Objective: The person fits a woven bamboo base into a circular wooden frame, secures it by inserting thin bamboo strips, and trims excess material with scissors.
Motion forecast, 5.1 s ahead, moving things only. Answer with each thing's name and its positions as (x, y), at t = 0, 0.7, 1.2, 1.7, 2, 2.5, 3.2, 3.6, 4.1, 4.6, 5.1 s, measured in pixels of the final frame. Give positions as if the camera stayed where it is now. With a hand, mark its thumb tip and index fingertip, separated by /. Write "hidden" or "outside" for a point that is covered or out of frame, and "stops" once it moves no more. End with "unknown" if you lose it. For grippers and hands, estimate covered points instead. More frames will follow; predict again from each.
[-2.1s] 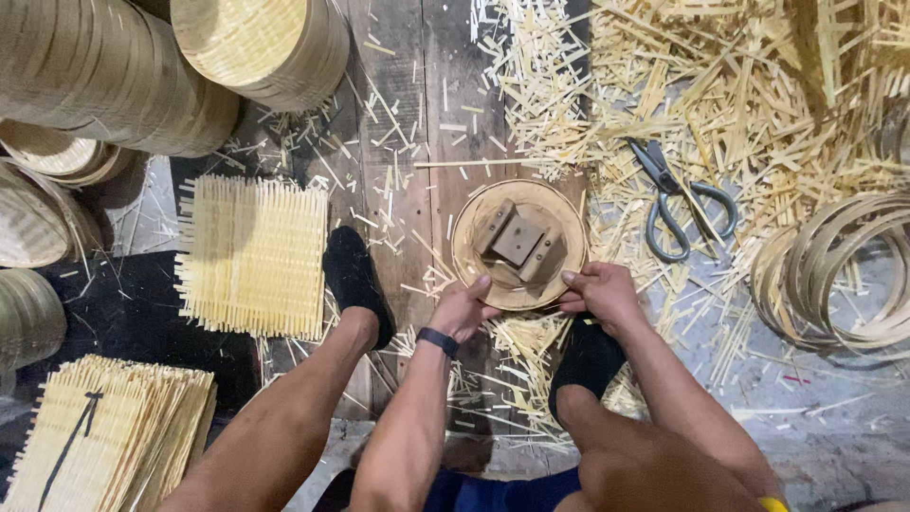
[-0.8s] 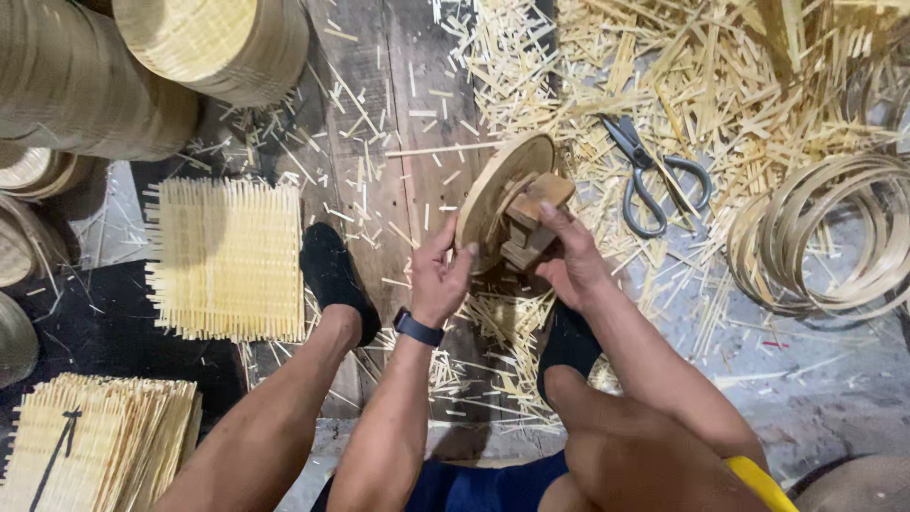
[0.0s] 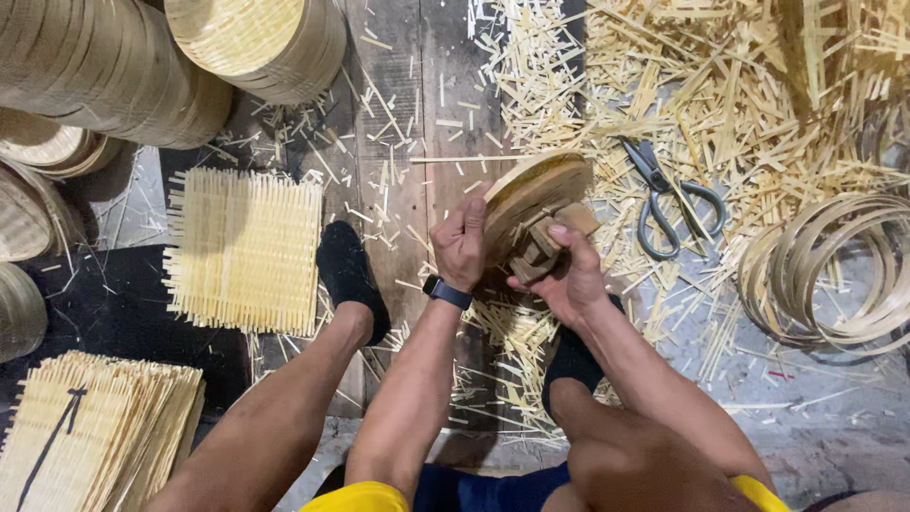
round wooden mold with block handle: (537, 216) (634, 253) (528, 208) (506, 201) (501, 201) (503, 197) hidden hidden hidden hidden hidden
round woven bamboo tray: (526, 199) (445, 91) hidden hidden hidden hidden hidden hidden hidden hidden hidden
woven bamboo base: (245, 252) (245, 252) (245, 252) (236, 225) (239, 227) (202, 172) (503, 204) stops
left hand: (481, 202)/(487, 186) (401, 158)/(409, 156) (467, 201)/(462, 189) (322, 244)/(289, 233) (318, 259)/(270, 245) (210, 202)/(218, 196) (435, 212)/(423, 203) (431, 214)/(427, 207) (416, 216)/(392, 203) (392, 223)/(377, 218) (455, 157)/(442, 118)
right hand: (558, 228)/(530, 223) (679, 272)/(633, 247) (602, 214)/(566, 207) (546, 242)/(533, 240) (544, 248)/(533, 258) (587, 247)/(570, 253) (570, 221)/(575, 216) (577, 219)/(585, 208) (834, 345)/(866, 345) (874, 311)/(898, 306) outside

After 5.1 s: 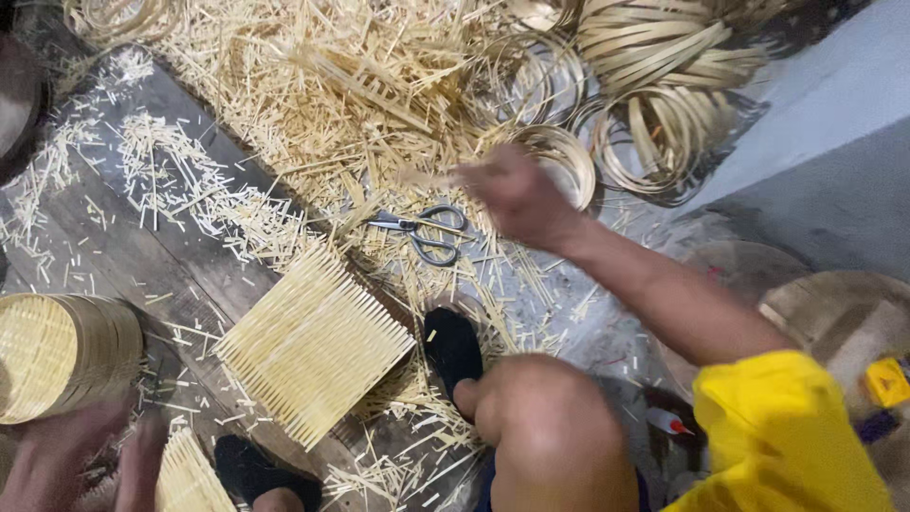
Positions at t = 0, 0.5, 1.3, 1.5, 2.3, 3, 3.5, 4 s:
thin bamboo hoop: (448, 176) (341, 418) (305, 386) (318, 394) (294, 360) (326, 356) stops
left hand: (140, 360)/(134, 343) (185, 366)/(241, 409) (204, 372)/(226, 387) (224, 367)/(234, 393) (214, 397)/(236, 394) (281, 398)/(273, 398) (289, 395)/(285, 397) (285, 393)/(281, 394)
right hand: (471, 186)/(459, 175) (232, 414)/(249, 395) (314, 296)/(326, 326) (315, 303)/(354, 321) (336, 308)/(330, 301) (362, 315)/(362, 304) stops

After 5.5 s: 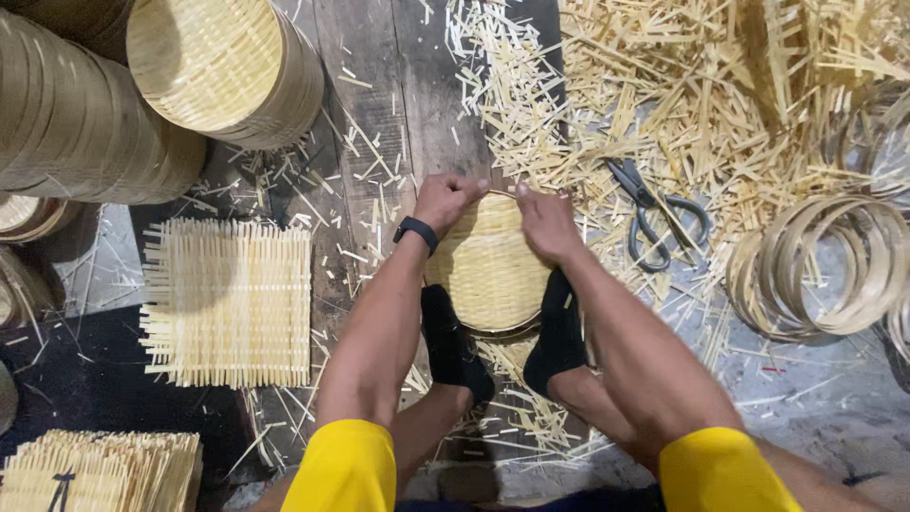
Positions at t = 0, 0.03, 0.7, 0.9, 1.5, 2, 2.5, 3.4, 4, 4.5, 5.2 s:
round wooden mold with block handle: hidden hidden hidden hidden (528, 276) (492, 255) (512, 263) (524, 260) (530, 274) (519, 266) (523, 273)
woven bamboo base: (492, 265) (492, 266) (491, 283) (484, 280) (534, 272) (509, 268) (527, 273) (541, 267) (547, 280) (535, 271) (539, 278)
thin bamboo hoop: (492, 262) (492, 264) (492, 277) (485, 275) (527, 252) (494, 255) (512, 265) (525, 260) (530, 274) (519, 266) (523, 273)
large metal scissors: (651, 206) (651, 206) (651, 206) (651, 206) (651, 206) (649, 214) (663, 281) (610, 233) (605, 235) (604, 233) (589, 227)
left hand: (484, 185)/(467, 203) (484, 186)/(467, 203) (431, 238)/(429, 246) (431, 232)/(430, 239) (524, 232)/(496, 184) (492, 298)/(452, 252) (538, 289)/(505, 220) (557, 283)/(520, 221) (541, 320)/(553, 242) (555, 276)/(519, 227) (529, 312)/(551, 261)
right hand: (521, 187)/(529, 226) (520, 187)/(530, 226) (435, 224)/(476, 214) (433, 215)/(478, 215) (793, 289)/(816, 274) (634, 251)/(661, 227) (638, 302)/(657, 299) (614, 241)/(637, 232) (601, 252)/(641, 246) (611, 238)/(631, 228) (606, 231)/(627, 238)

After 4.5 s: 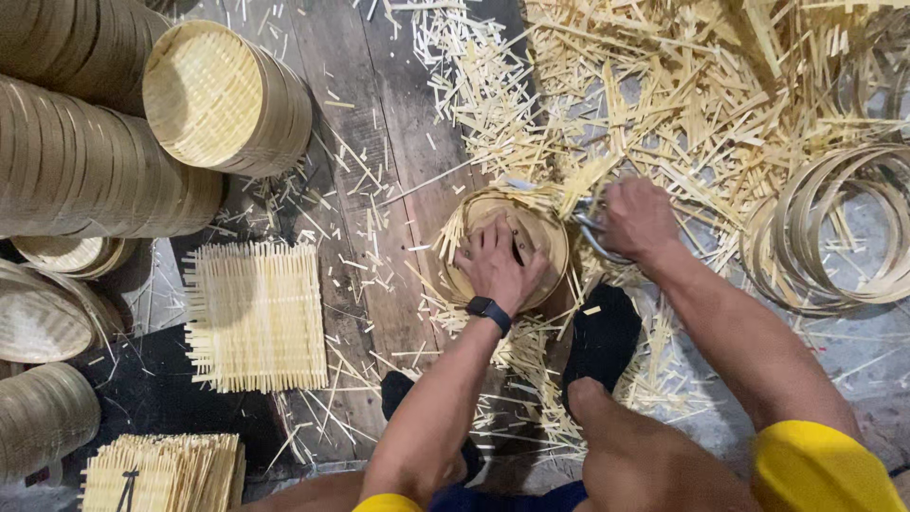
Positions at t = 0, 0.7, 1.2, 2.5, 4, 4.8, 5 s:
large metal scissors: (580, 209) (566, 206) (572, 202) (562, 202) (670, 170) stops
left hand: (543, 258)/(502, 215) (518, 294)/(534, 244) (529, 258)/(469, 204) (522, 285)/(520, 232) (459, 208)/(457, 220) (477, 302)/(484, 298) (476, 298)/(481, 295)
right hand: (601, 216)/(623, 203) (597, 209)/(621, 214) (602, 226)/(619, 231) (580, 221)/(620, 201) (566, 262)/(582, 265) (549, 290)/(552, 294) (549, 284)/(556, 286)

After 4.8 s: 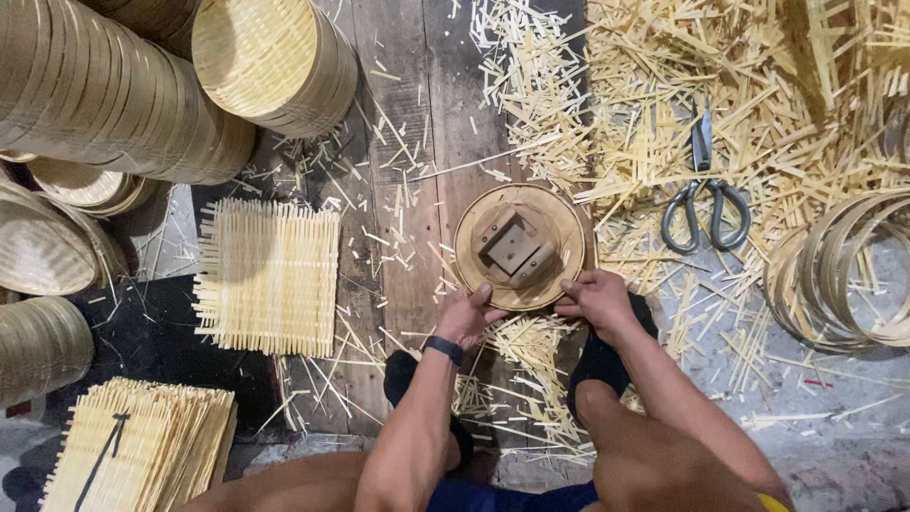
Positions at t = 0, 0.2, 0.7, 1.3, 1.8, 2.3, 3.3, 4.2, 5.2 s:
round wooden mold with block handle: (519, 246) (516, 240) (542, 247) (535, 243) (622, 254) (647, 255) (504, 218) (505, 210) hidden
woven bamboo base: (519, 247) (512, 244) (534, 239) (510, 216) (522, 214) outside hidden hidden hidden
thin bamboo hoop: (519, 247) (512, 244) (534, 239) (510, 216) (522, 214) outside hidden hidden hidden
square woven bamboo mat: (269, 277) (269, 277) (269, 277) (269, 277) (269, 277) (269, 277) (258, 260) (266, 197) (516, 219)
left hand: (488, 283)/(495, 280) (486, 279)/(491, 277) (515, 257)/(505, 230) (467, 194)/(475, 181) (450, 224)/(461, 244) (414, 84)/(430, 93) (331, 284)/(303, 274) (329, 257)/(330, 243) (447, 226)/(420, 212)
right hand: (562, 279)/(564, 284) (562, 273)/(568, 277) (555, 252)/(535, 237) (557, 242)/(537, 230) (657, 268)/(630, 245) (681, 271)/(658, 250) (552, 255)/(544, 251) (605, 247)/(584, 250) (652, 217)/(677, 202)

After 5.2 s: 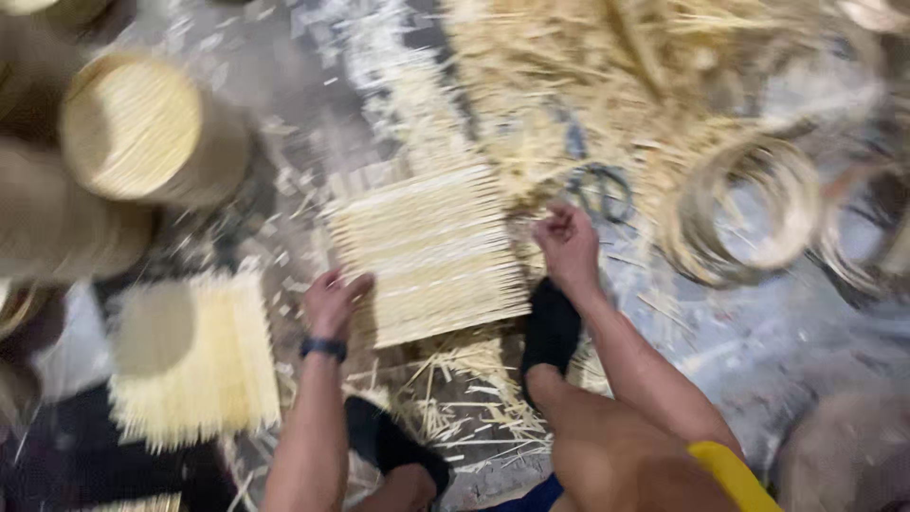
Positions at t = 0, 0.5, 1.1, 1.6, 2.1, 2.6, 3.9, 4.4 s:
thin bamboo hoop: hidden (792, 194) (546, 374) (484, 417) (392, 302) (407, 312) (431, 261) (430, 263)
left hand: (369, 279)/(341, 272) (322, 262)/(275, 263) (446, 274)/(463, 257) (325, 282)/(372, 342) (255, 277)/(289, 276) (297, 267)/(310, 294) (367, 274)/(362, 274) (369, 273)/(363, 269)
right hand: (542, 227)/(557, 210) (753, 228)/(756, 224) (547, 300)/(547, 262) (378, 331)/(392, 330) (479, 213)/(486, 264) (467, 231)/(486, 255) (487, 238)/(495, 229) (484, 241)/(493, 231)

